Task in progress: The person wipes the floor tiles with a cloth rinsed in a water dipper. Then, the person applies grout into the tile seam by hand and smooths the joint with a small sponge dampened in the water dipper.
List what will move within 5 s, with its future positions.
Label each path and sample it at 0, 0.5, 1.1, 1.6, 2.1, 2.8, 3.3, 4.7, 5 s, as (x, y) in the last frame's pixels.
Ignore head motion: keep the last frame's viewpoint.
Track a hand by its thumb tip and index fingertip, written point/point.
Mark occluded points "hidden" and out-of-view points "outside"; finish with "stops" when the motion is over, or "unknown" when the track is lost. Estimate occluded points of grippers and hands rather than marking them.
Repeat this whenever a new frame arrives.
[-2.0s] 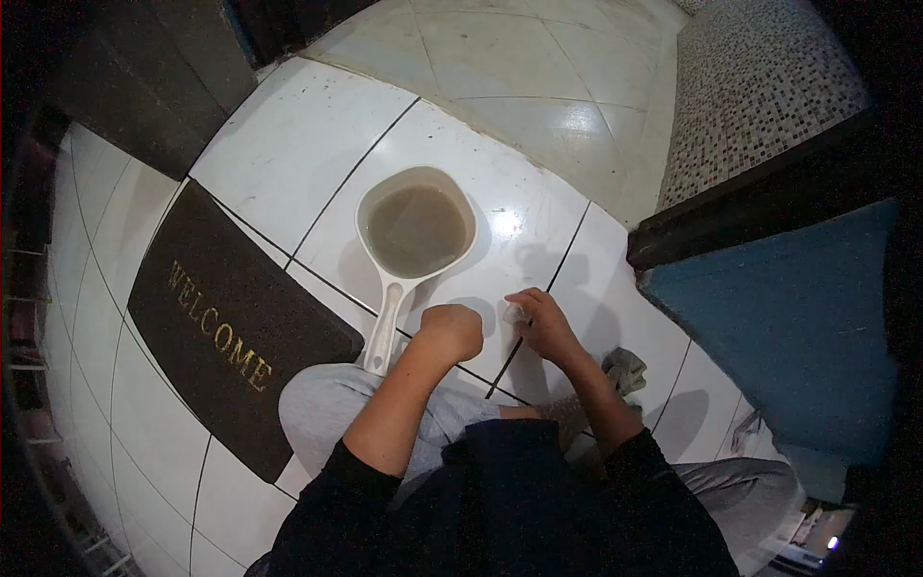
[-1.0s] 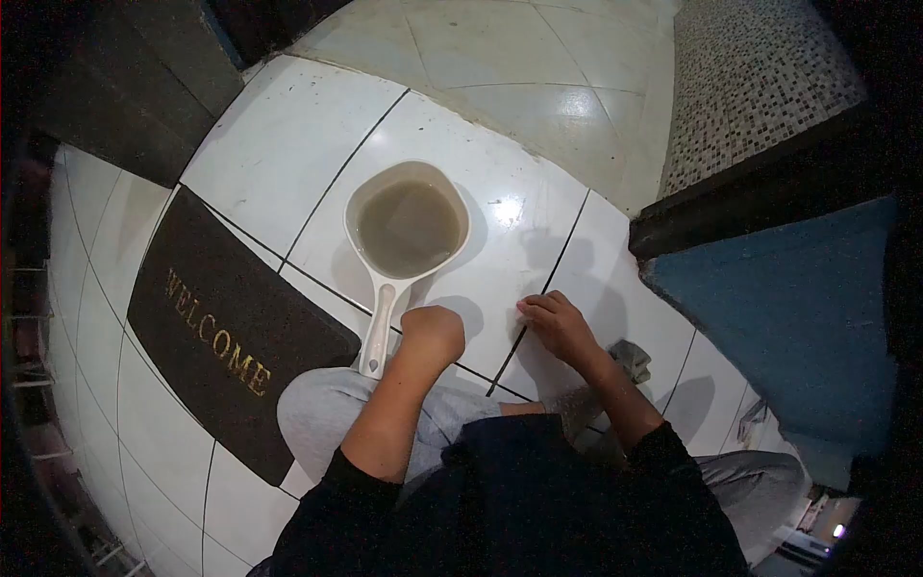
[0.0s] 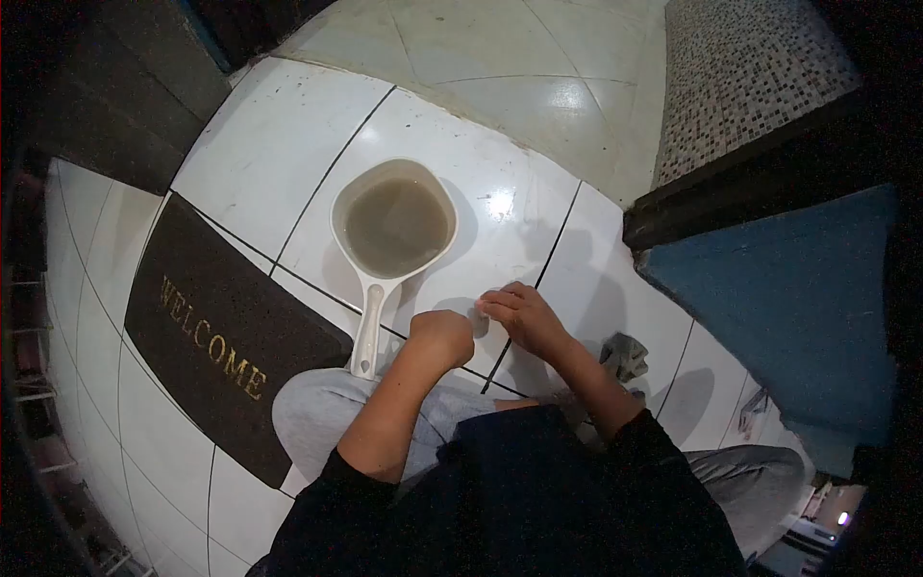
small white sponge: (483, 309) (508, 305) (505, 307) (488, 309) (503, 308) (482, 308) (500, 305) (514, 306) (513, 305)
right hand: (501, 317)/(488, 305) (523, 311)/(506, 303) (523, 315)/(506, 304) (505, 319)/(486, 307) (519, 318)/(502, 304) (499, 319)/(481, 305) (516, 312)/(500, 299) (530, 315)/(517, 303) (526, 314)/(510, 305)

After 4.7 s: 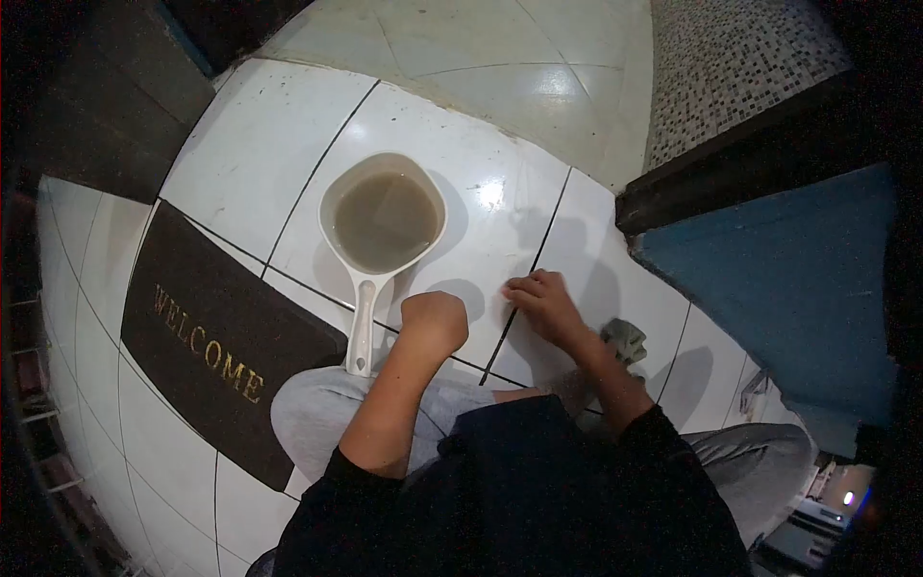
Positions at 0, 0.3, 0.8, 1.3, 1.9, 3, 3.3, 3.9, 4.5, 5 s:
small white sponge: (508, 296) (507, 295) (517, 293) (566, 258) (499, 297) (525, 268) (506, 307) (516, 227) (377, 208) (513, 212)
left hand: (447, 323)/(446, 325) (442, 324)/(434, 327) (436, 322)/(434, 325) (447, 322)/(439, 321) (450, 324)/(440, 326) (445, 328)/(439, 330) (446, 327)/(441, 328) (449, 324)/(442, 324) (460, 324)/(444, 323) (494, 329)/(475, 331)
right hand: (525, 304)/(510, 292) (520, 303)/(504, 295) (532, 300)/(518, 288) (565, 265)/(565, 247) (501, 307)/(502, 288) (524, 276)/(528, 259) (506, 315)/(509, 298) (513, 240)/(522, 222) (385, 219)/(381, 197) (506, 222)/(509, 208)

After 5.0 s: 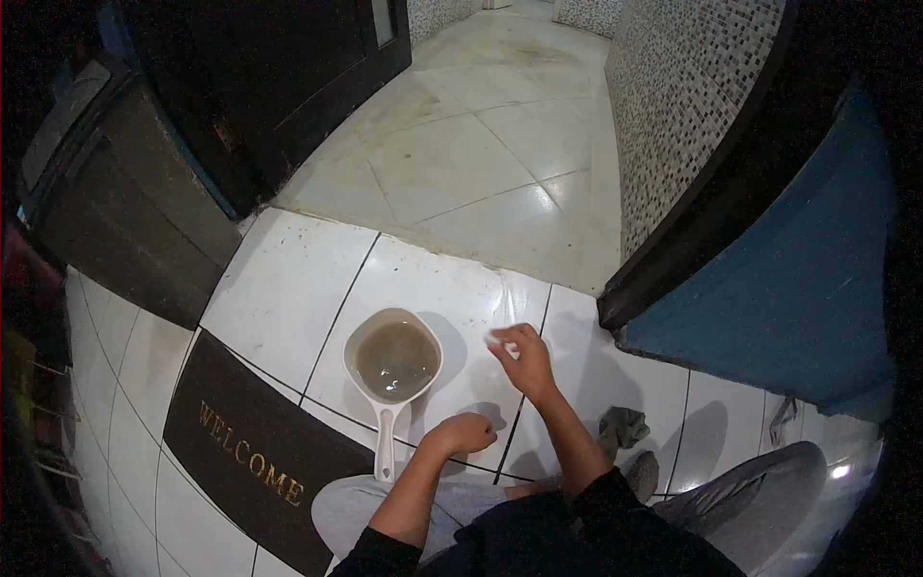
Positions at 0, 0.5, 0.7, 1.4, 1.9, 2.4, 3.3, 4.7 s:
small white sponge: (495, 340) (523, 286) (546, 296) (520, 267) (525, 270) (543, 277) (541, 278) (488, 266)
left hand: (495, 436)/(481, 439) (518, 421)/(507, 427) (515, 419)/(503, 426) (525, 417)/(513, 426) (525, 418)/(513, 426) (527, 417)/(514, 426) (528, 418)/(514, 427) (545, 515)/(562, 515)
right hand: (490, 350)/(492, 338) (523, 293)/(524, 281) (544, 304)/(543, 293) (522, 279)/(517, 272) (530, 284)/(523, 276) (548, 289)/(542, 281) (544, 290)/(541, 280) (493, 277)/(489, 267)

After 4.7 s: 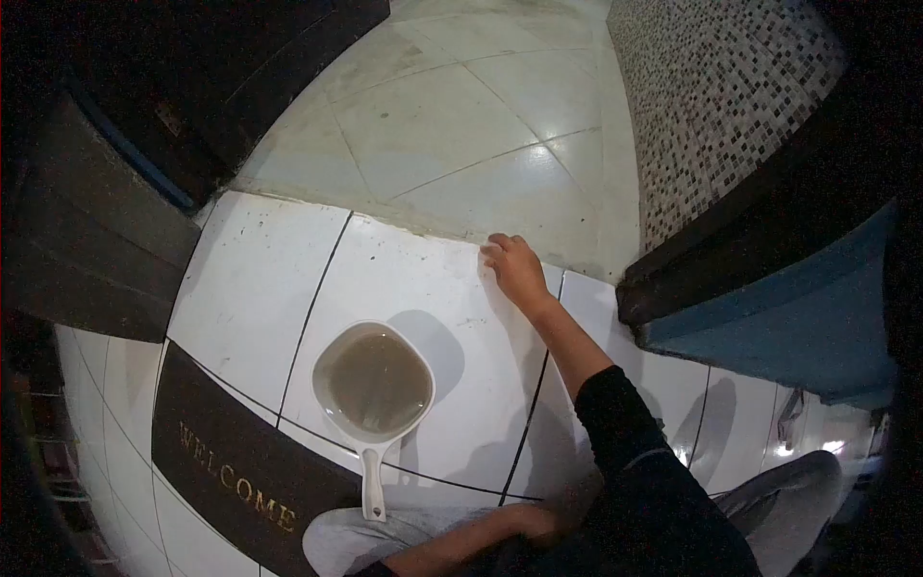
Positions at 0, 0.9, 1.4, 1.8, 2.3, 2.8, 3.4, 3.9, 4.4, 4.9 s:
small white sponge: (487, 251) (519, 299) (501, 286) (489, 298) (476, 298) (460, 320) (457, 333) (464, 302) (482, 264) (479, 285)
left hand: (555, 541)/(572, 537) (559, 536)/(562, 533) (549, 529)/(563, 528) (557, 508)/(557, 505) (531, 486)/(522, 487) (499, 470)/(500, 467) (503, 471)/(503, 468) (497, 469)/(497, 465) (495, 465)/(497, 463) (518, 491)/(513, 486)
right hand: (493, 265)/(488, 252) (525, 314)/(518, 303) (505, 297)/(505, 290) (495, 307)/(495, 303) (481, 306)/(478, 300) (465, 330)/(463, 327) (468, 346)/(463, 341) (464, 315)/(461, 304) (481, 271)/(482, 267) (482, 293)/(480, 288)

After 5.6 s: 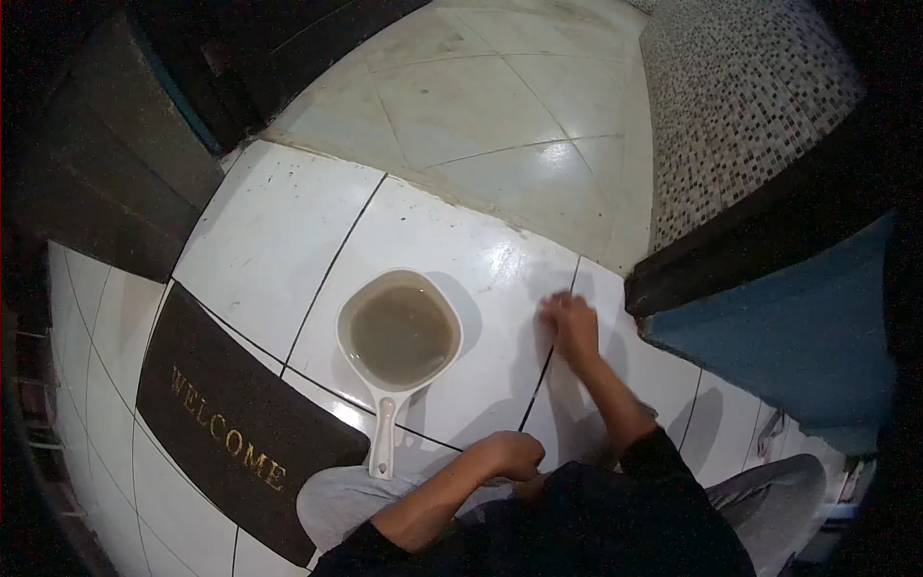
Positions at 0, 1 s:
left hand: (531, 478)/(527, 468) (508, 442)/(496, 444)

